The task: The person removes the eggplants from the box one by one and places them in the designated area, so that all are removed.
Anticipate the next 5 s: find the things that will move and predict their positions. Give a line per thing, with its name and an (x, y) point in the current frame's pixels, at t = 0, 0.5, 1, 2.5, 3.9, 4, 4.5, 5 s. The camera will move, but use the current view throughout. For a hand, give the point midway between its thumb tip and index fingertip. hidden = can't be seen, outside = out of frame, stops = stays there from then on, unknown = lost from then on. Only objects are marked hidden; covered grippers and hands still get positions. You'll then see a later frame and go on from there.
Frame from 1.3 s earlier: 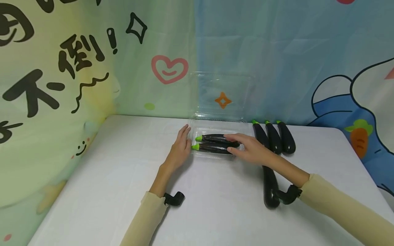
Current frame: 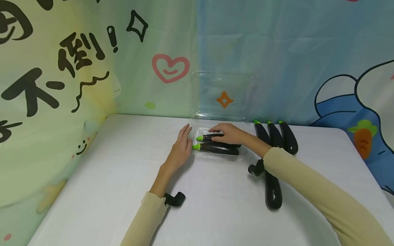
dark purple eggplant: (219, 139) (219, 139) (219, 138) (236, 138) (261, 142) (264, 144) (277, 155) (290, 162)
right hand: (215, 135) (216, 137) (215, 136) (237, 133) (266, 142) (268, 143) (279, 152) (291, 158)

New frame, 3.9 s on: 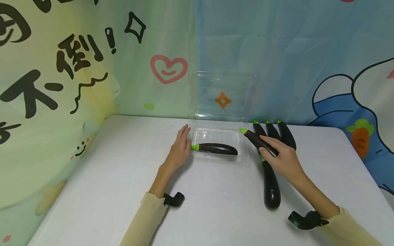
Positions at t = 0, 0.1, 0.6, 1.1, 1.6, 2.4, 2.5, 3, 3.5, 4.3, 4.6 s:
dark purple eggplant: (259, 142) (261, 144) (275, 155) (288, 161) (296, 168) (291, 181) (290, 182) (287, 182) (287, 182) (287, 183) (287, 186)
right hand: (264, 141) (266, 143) (277, 152) (289, 158) (297, 164) (297, 175) (295, 176) (293, 175) (293, 175) (291, 174) (294, 168)

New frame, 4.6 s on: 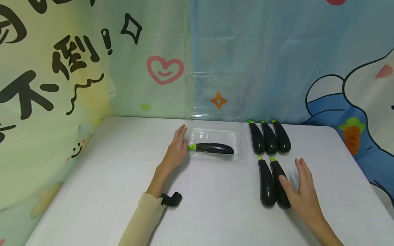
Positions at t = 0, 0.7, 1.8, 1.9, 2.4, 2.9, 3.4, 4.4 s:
dark purple eggplant: (212, 148) (212, 148) (212, 148) (212, 148) (212, 148) (212, 148) (212, 147) (234, 143)
right hand: (289, 166) (268, 164) (225, 148) (220, 146) (208, 143) (203, 145) (203, 145) (224, 136)

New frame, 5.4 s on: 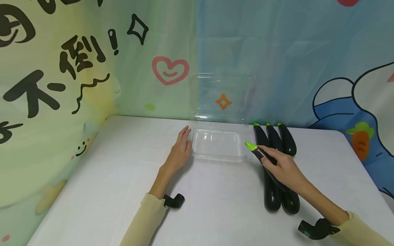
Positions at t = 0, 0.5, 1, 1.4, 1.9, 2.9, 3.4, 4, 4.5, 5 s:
dark purple eggplant: (268, 165) (272, 166) (280, 170) (287, 170) (296, 176) (305, 174) (311, 179) (315, 188) (311, 189) (307, 185)
right hand: (263, 151) (268, 153) (278, 157) (284, 159) (295, 162) (305, 166) (316, 170) (317, 181) (314, 180) (311, 177)

